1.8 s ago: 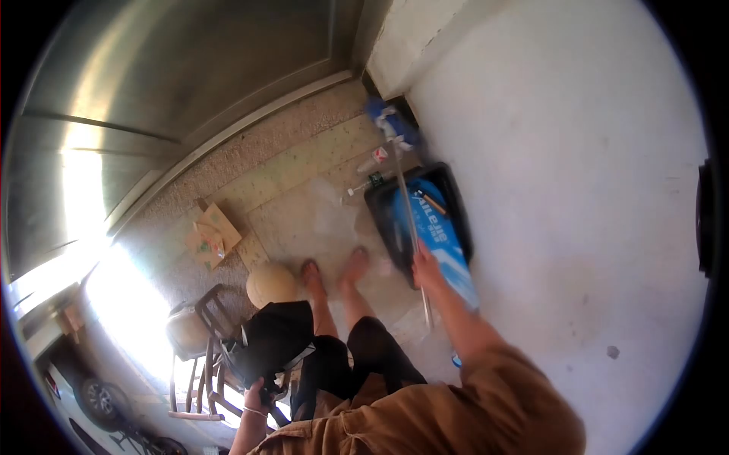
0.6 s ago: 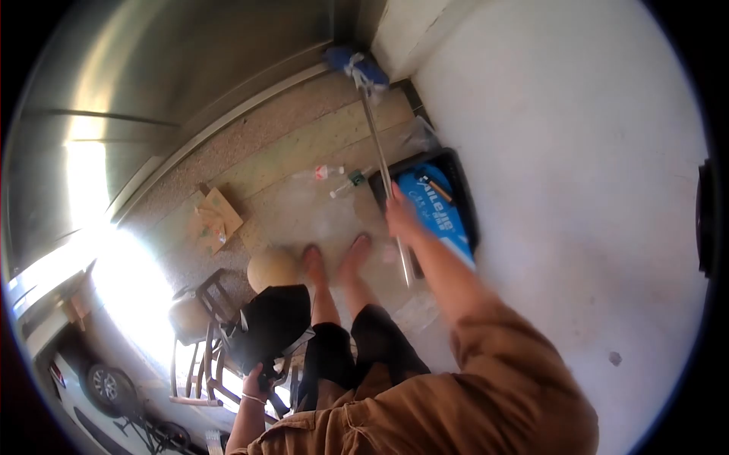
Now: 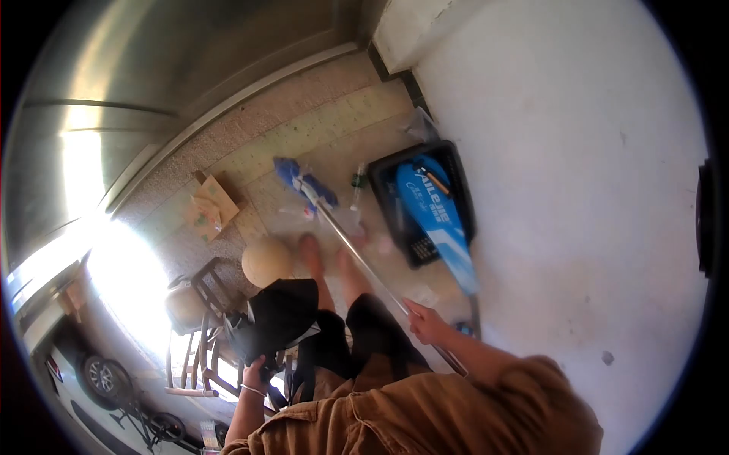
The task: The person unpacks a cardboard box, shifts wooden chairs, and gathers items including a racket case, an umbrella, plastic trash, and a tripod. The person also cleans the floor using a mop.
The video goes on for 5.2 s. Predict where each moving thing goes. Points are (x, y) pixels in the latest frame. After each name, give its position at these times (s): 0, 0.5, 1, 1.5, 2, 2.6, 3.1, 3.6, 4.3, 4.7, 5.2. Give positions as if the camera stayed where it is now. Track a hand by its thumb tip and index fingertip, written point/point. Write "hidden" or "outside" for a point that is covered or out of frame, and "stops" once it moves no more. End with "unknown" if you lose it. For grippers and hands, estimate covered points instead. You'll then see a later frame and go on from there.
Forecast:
blue mop with metal handle: (309, 191) (313, 146) (300, 150) (297, 153) (297, 152) (300, 149) (301, 147) (278, 180) (275, 177) stops
black and gray folding umbrella: (277, 321) (231, 290) (224, 286) (230, 274) (232, 276) (236, 274) (226, 271) (202, 287) (190, 304) (202, 313) (245, 302)
black plastic crate: (416, 205) (416, 205) (416, 205) (416, 205) (416, 205) (416, 205) (416, 205) (415, 204) (383, 162) (347, 98) (343, 106)
blue and white racket case: (437, 214) (437, 214) (437, 214) (437, 214) (437, 214) (437, 214) (437, 214) (436, 214) (406, 178) (371, 120) (373, 129)
clear bottle with green label: (358, 184) (358, 184) (358, 184) (358, 201) hidden hidden (402, 216) (402, 216) hidden hidden hidden
clear bottle with red label: (301, 212) (301, 206) (301, 206) (301, 206) (301, 206) (383, 216) (411, 232) (411, 232) (382, 193) (337, 120) (336, 138)
translucent white plastic bag: (345, 220) (345, 220) (345, 220) (345, 220) (345, 220) (363, 268) (412, 286) hidden hidden (333, 163) (343, 222)
left hand: (263, 359)/(262, 354) (256, 340)/(269, 332) (220, 327)/(235, 322) (228, 314)/(244, 316) (223, 317)/(239, 318) (229, 324)/(247, 321) (217, 322)/(234, 321) (197, 325)/(213, 328) (319, 228)/(313, 230) (314, 225)/(312, 226) (247, 350)/(259, 344)
right hand: (409, 315)/(403, 297) (297, 285)/(299, 264) (346, 222)/(351, 223) (354, 223)/(364, 212) (323, 210)/(321, 199) (379, 246)/(389, 236) (424, 270)/(435, 280) (426, 259)/(428, 257) (404, 221)/(410, 218) (355, 148)/(360, 150) (280, 317)/(281, 316)

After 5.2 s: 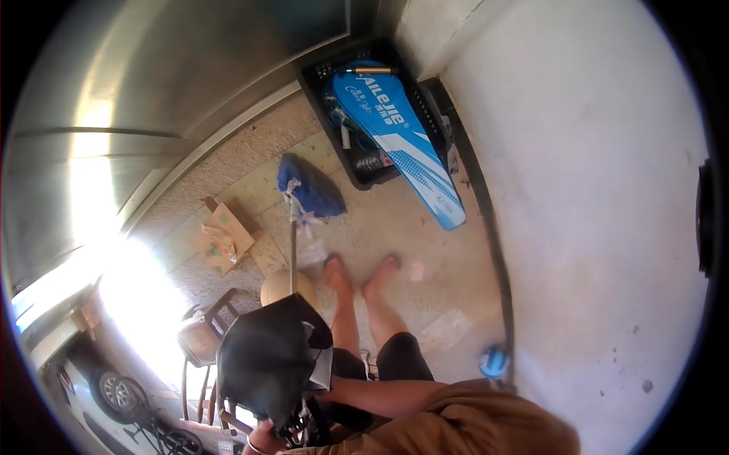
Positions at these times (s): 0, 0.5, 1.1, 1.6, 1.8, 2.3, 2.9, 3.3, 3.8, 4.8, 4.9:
blue mop with metal handle: (296, 205) (370, 318) (345, 202) (392, 212) (412, 232) (468, 287) (563, 268) (553, 242) (571, 282) (551, 364) (551, 361)
black and gray folding umbrella: (273, 358) (329, 265) (368, 74) (364, 88) stops
translucent white plastic bag: (378, 254) (407, 363) (363, 375) (401, 366) (423, 358) (495, 415) (470, 361) (510, 293) stops
clear plastic bag with black print: (447, 147) (447, 147) (447, 147) (447, 147) (447, 147) (447, 147) (447, 147) (486, 220) (526, 332) (525, 350) (525, 350)
left hand: (278, 407)/(291, 399) (308, 346)/(322, 334) (378, 119)/(358, 130) (370, 265)/(370, 271) (389, 283)/(395, 286) (455, 365)/(458, 367) (462, 353)/(457, 346) (425, 337)/(418, 322) (320, 356)/(319, 348) (340, 343)/(336, 328) (349, 328)/(345, 310)
right hand: (310, 363)/(309, 360) (395, 370)/(391, 363) (346, 394)/(342, 383) (377, 373)/(370, 366) (420, 353)/(415, 348) (483, 411)/(475, 396) (517, 438)/(525, 419) (527, 357)/(525, 338) (537, 442)/(542, 422) outside/(466, 450) outside/(455, 454)

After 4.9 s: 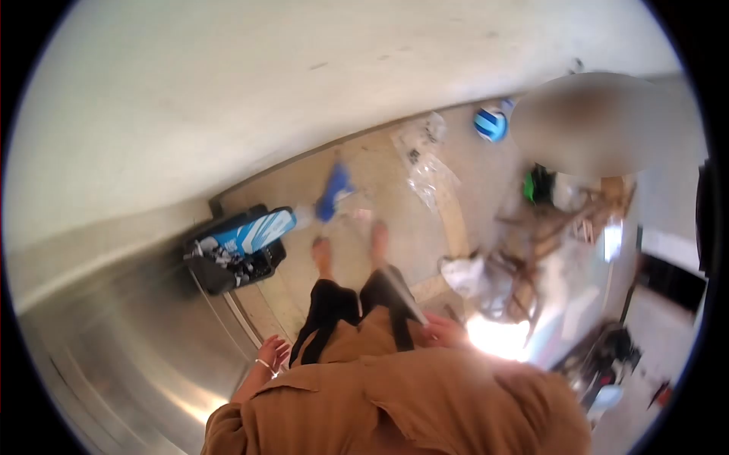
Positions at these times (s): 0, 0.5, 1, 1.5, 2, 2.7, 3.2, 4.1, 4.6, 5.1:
blue mop with metal handle: (338, 198) (383, 197) (315, 203) (459, 176) (500, 169) (550, 182) (559, 176) (527, 197) (490, 207) (414, 239)
folded black and silver tripod: (547, 99) (547, 99) (547, 99) (547, 99) (547, 99) (547, 99) (550, 91) (341, 255) (140, 286) (147, 228)
crinkled clear plastic wrap: (431, 180) (431, 180) (431, 180) (431, 180) (512, 198) hidden hidden (387, 195) stops
left hand: (276, 340)/(277, 334) (215, 304)/(218, 299) (223, 296)/(226, 292) (274, 300)/(274, 293) (362, 198)/(357, 191) (555, 104)/(561, 104) (571, 83)/(569, 83) (364, 387)/(365, 310) (82, 340)/(82, 306) (116, 242)/(117, 232)
right hand: (423, 327)/(414, 309) (410, 285)/(414, 270) (365, 286)/(359, 280) (468, 258)/(462, 257) (486, 235)/(485, 228) (539, 246)/(534, 242) (561, 227)/(554, 225) (540, 251)/(542, 256) (500, 262)/(500, 269) (451, 297)/(455, 302)

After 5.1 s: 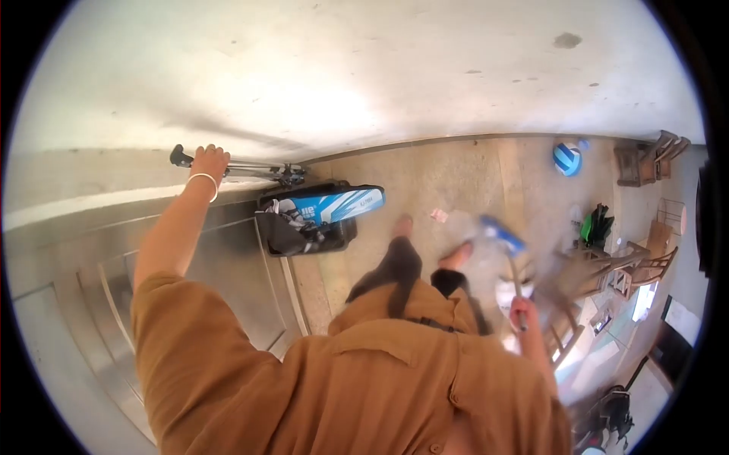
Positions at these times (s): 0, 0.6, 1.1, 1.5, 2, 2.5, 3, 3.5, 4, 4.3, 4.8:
blue mop with metal handle: (503, 239) (498, 218) (590, 201) (604, 165) (583, 172) (468, 202) (412, 186) (446, 208) (535, 190) (493, 176) (595, 186)
folded black and silver tripod: (241, 168) (250, 167) (259, 168) stops
blue striped volleyball: (566, 159) (566, 159) (566, 159) (562, 152) (503, 164) (406, 187) (366, 174) (379, 175) stops
crinkled clear plastic wrap: (459, 204) (459, 204) (459, 204) (459, 204) (459, 204) (459, 204) (459, 204) (459, 204) (580, 216) (536, 216) (536, 216)
small pink wrapper: (440, 215) (440, 215) (440, 215) (440, 215) (440, 215) hidden hidden hidden (555, 215) (572, 208) hidden
left hand: (218, 167)/(222, 158) (223, 173)/(233, 155) (332, 228)/(332, 215) (464, 274)/(461, 264) (457, 266)/(452, 259) (389, 296)/(385, 289) (373, 320)/(371, 313) (363, 301)/(360, 293) (386, 295)/(385, 288) (426, 294)/(420, 286) (448, 297)/(445, 287)
right hand: (522, 298)/(525, 302) (513, 302)/(510, 308) (561, 293)/(564, 283) (602, 252)/(605, 240) (592, 308)/(597, 290) (543, 296)/(535, 281) (515, 278)/(505, 265) (508, 283)/(506, 270) (548, 293)/(546, 277) (527, 246)/(521, 237) (587, 263)/(584, 259)

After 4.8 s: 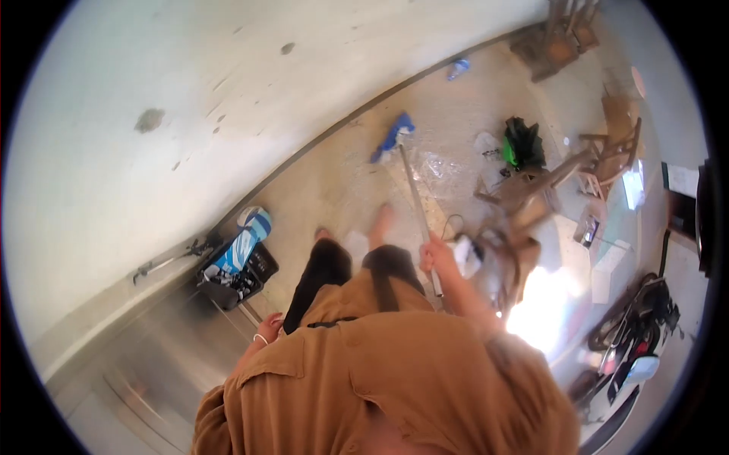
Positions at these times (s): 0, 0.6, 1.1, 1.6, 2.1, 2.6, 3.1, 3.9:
blue mop with metal handle: (398, 140) (384, 103) (401, 77) (475, 99) (536, 108) (508, 114) (486, 135) (481, 85)
clear bottle with blue label: (458, 69) (458, 69) (458, 69) (458, 69) (458, 69) (458, 69) (458, 69) (312, 167)
crinkled clear plastic wrap: (436, 171) (436, 171) (436, 171) (469, 153) (476, 167) stops
left hand: (280, 321)/(280, 312) (255, 252)/(258, 245) (244, 213)/(247, 208) (335, 162)/(335, 159) (426, 97)/(423, 98) (445, 79)/(445, 81) (452, 86)/(449, 83) (301, 197)/(291, 201)
right hand: (424, 239)/(422, 234) (398, 214)/(397, 205) (432, 238)/(430, 223) (477, 206)/(475, 195) (524, 194)/(523, 187) (532, 178)/(527, 178) (519, 192)/(511, 199) (520, 142)/(516, 141)

